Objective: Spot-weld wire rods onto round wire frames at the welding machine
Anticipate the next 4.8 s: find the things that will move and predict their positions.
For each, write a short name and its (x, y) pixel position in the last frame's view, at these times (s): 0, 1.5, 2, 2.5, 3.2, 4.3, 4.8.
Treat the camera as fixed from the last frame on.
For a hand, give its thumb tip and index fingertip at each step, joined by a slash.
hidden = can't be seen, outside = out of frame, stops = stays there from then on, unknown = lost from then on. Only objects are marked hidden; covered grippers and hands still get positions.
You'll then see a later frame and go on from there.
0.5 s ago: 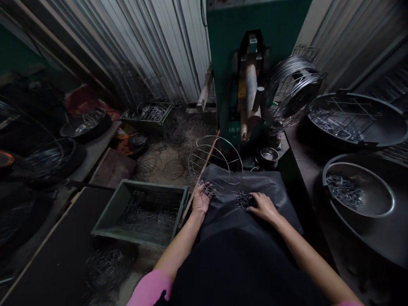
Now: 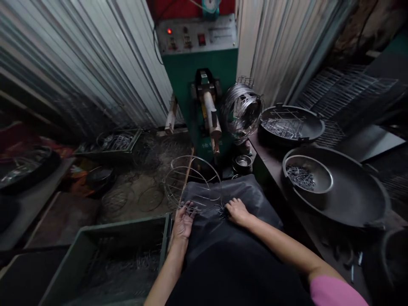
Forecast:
round wire rack: (193, 184) (194, 202) (191, 200) (189, 201) (196, 199) (196, 194) (193, 184)
left hand: (185, 206)/(184, 205) (180, 216)/(174, 215) (175, 216)/(168, 211) (174, 219)/(168, 214) (183, 212)/(176, 209) (182, 213)/(176, 205) unknown
right hand: (229, 217)/(226, 208) (230, 214)/(227, 204) (229, 217)/(218, 214) (230, 211)/(226, 211) (240, 208)/(236, 203) unknown

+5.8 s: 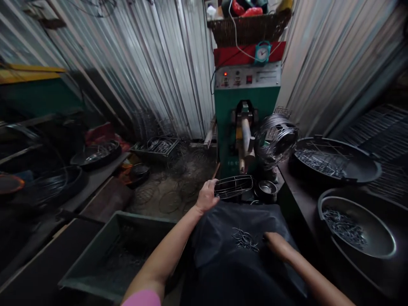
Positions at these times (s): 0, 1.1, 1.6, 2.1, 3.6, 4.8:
round wire rack: (233, 186) (232, 184) (239, 185) (240, 186) (243, 183) hidden
handful of short wire rods: hidden (268, 238) (280, 226) (271, 233) (275, 222) (268, 210)
left hand: (216, 195)/(218, 181) (218, 190)/(215, 178) (224, 188)/(219, 179) (226, 183)/(220, 176) (233, 176)/(227, 174) unknown
right hand: (268, 242)/(263, 244) (268, 242)/(267, 243) (275, 230)/(274, 232) (270, 238)/(271, 238) (273, 222)/(273, 223) (266, 209)/(266, 211)

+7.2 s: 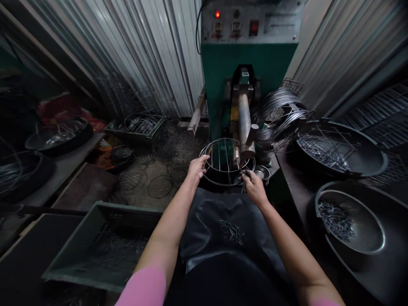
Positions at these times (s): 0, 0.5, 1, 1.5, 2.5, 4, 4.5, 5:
handful of short wire rods: (244, 173) (250, 175) (265, 210) (261, 216) (259, 179) (245, 181) (246, 179) (246, 177)
right hand: (242, 174)/(241, 175) (249, 175)/(247, 175) (262, 211)/(262, 210) (260, 214)/(258, 211) (256, 178)/(256, 176) (241, 181)/(242, 182) (241, 178)/(241, 180) (241, 176)/(241, 178)

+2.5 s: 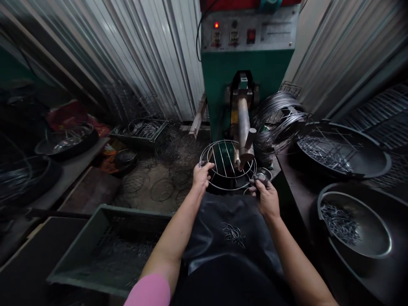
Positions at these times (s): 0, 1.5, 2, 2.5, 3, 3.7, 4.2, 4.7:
handful of short wire rods: (259, 181) (246, 183) (246, 181) (246, 179) (248, 179) hidden hidden hidden
left hand: (214, 164)/(208, 164) (214, 164)/(207, 163) (214, 163)/(208, 162) (215, 162)/(208, 164) (215, 162)/(208, 164) (207, 159)/(207, 166) (204, 192)/(202, 187) (206, 190)/(204, 185)
right hand: (256, 179)/(256, 178) (242, 183)/(242, 184) (241, 180)/(242, 182) (241, 178)/(242, 181) (242, 178)/(243, 180) (275, 155)/(274, 152) unknown

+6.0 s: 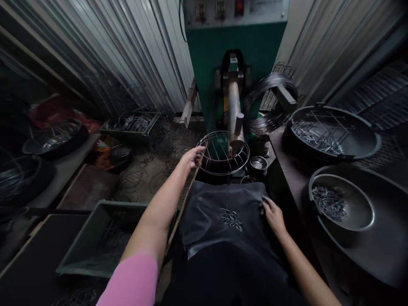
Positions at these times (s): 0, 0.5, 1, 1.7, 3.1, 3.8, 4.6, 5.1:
handful of short wire rods: (264, 201) (256, 204) (255, 179) (239, 167) (238, 164) (259, 198) (236, 170) (238, 169)
left hand: (205, 147)/(198, 152) (203, 150)/(196, 155) (205, 153)/(199, 157) (207, 149)/(200, 152) (209, 148)/(201, 153) (208, 148)/(201, 153) (211, 154)/(202, 157) (212, 153)/(203, 155)
right hand: (263, 202)/(261, 199) (256, 206)/(257, 205) (252, 181)/(252, 176) (234, 167)/(235, 167) (234, 164)/(234, 166) (259, 199)/(257, 195) (233, 170)/(233, 169) (234, 170)/(233, 171)

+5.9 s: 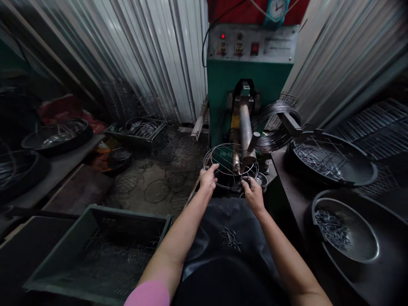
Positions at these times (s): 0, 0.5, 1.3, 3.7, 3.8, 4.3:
handful of short wire rods: (245, 179) (262, 202) (243, 184) (264, 213) (264, 212) (245, 188)
left hand: (219, 162)/(210, 167) (210, 155)/(208, 161) (216, 166)/(208, 167) (212, 162)/(205, 166) (210, 163)/(204, 168) (215, 165)/(207, 168)
right hand: (243, 180)/(241, 181) (259, 201)/(257, 199) (241, 187)/(239, 186) (261, 215)/(261, 211) (259, 210)/(261, 210) (243, 188)/(241, 186)

